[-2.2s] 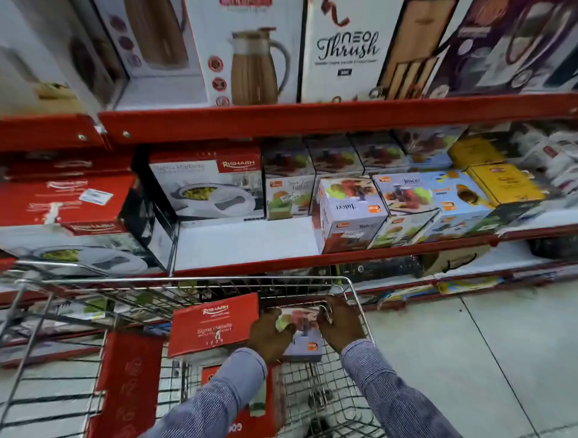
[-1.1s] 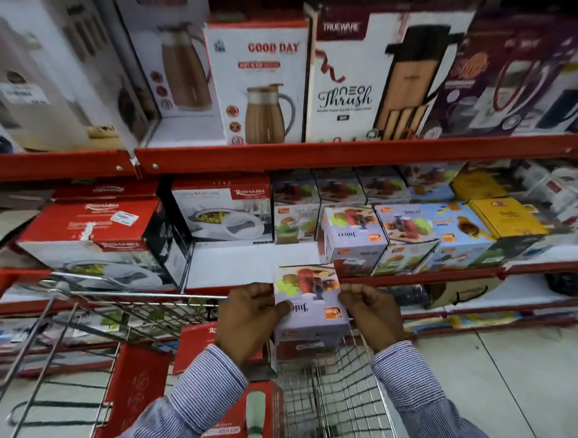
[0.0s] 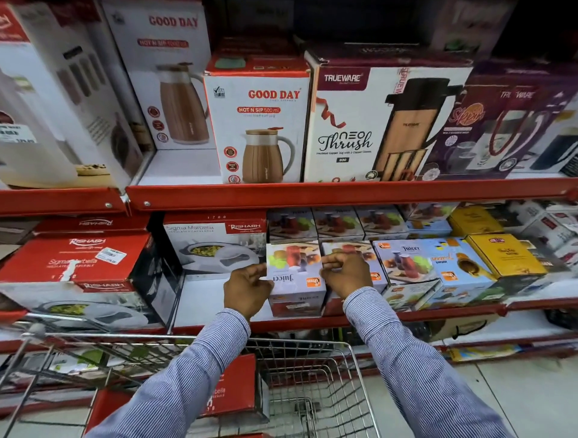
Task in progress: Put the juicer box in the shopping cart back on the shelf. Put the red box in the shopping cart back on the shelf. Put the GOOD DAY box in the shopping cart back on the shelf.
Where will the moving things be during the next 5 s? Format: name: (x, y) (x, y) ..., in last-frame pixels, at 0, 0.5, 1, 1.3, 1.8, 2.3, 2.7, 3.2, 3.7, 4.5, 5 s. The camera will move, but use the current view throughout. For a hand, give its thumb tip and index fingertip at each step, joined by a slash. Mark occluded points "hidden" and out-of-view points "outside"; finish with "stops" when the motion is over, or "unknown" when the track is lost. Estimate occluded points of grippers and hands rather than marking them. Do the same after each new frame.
red Rishabh casserole box: (235, 388) (235, 388) (235, 388) (172, 413) (136, 430) (51, 423) (106, 330) (163, 294) (171, 290) (182, 283) (182, 283)
GOOD DAY blue jug box: (244, 435) (244, 435) (244, 435) (244, 435) (244, 435) (244, 435) (244, 435) (244, 435) (244, 435) outside outside
left hand: (273, 286)/(271, 270) (277, 278)/(278, 269) (204, 384)/(197, 378) (190, 407)/(178, 404) (155, 397)/(156, 397) (110, 327)/(111, 318) (117, 292)/(118, 275) (143, 297)/(142, 280) (147, 286)/(129, 273) outside outside/(106, 395)
right hand: (324, 271)/(323, 264) (317, 271)/(325, 265) (270, 372)/(270, 369) (245, 406)/(246, 404) (261, 375)/(254, 389) (264, 310)/(268, 334) (258, 286)/(263, 295) (259, 273)/(263, 273) (259, 275)/(266, 262) outside (229, 364)/(227, 347)

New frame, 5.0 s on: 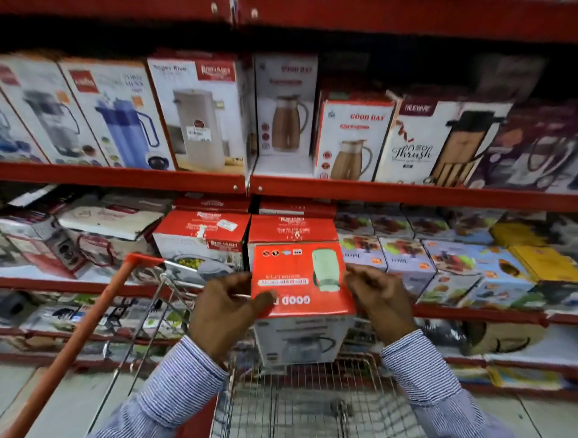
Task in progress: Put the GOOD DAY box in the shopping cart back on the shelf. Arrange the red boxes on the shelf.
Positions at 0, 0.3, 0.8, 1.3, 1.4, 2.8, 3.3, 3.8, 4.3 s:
red Rishabh casserole box: (293, 231) (293, 231) (293, 231) (293, 231) (293, 231) (293, 231) (293, 231) (293, 231) (289, 244)
GOOD DAY blue jug box: (299, 298) (291, 211) (274, 101) (278, 99) (279, 103) (281, 116) stops
left hand: (277, 298)/(268, 283) (251, 169)/(248, 154) (236, 65)/(236, 48) (251, 78)/(244, 57) (253, 79)/(244, 56) (261, 154)/(245, 140) (260, 158)/(245, 133) (255, 202)/(252, 199) (262, 241)/(255, 248)
right hand: (342, 275)/(340, 265) (347, 164)/(348, 148) (329, 69)/(329, 56) (318, 74)/(324, 61) (318, 73)/(325, 63) (320, 93)/(324, 81) (324, 97)/(319, 82) (337, 171)/(337, 157) (330, 236)/(323, 236)

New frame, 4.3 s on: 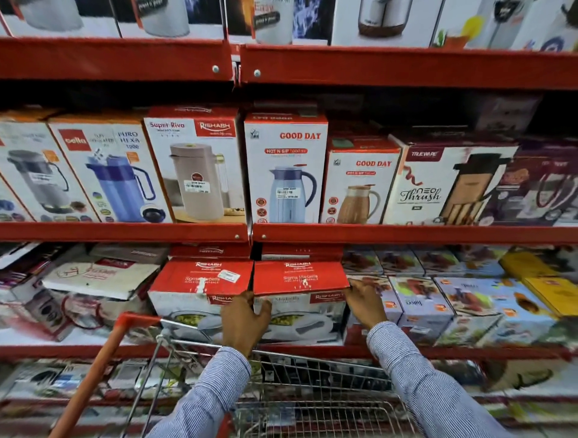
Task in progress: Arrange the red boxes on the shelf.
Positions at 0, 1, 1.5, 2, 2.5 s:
left hand: (270, 299)/(262, 306) (264, 296)/(255, 290) (371, 332)/(373, 333) (374, 330)/(363, 328) (369, 330)/(366, 329)
right hand: (342, 288)/(334, 287) (365, 303)/(363, 289) (385, 315)/(385, 273) (389, 316)/(388, 274) (389, 318)/(387, 274)

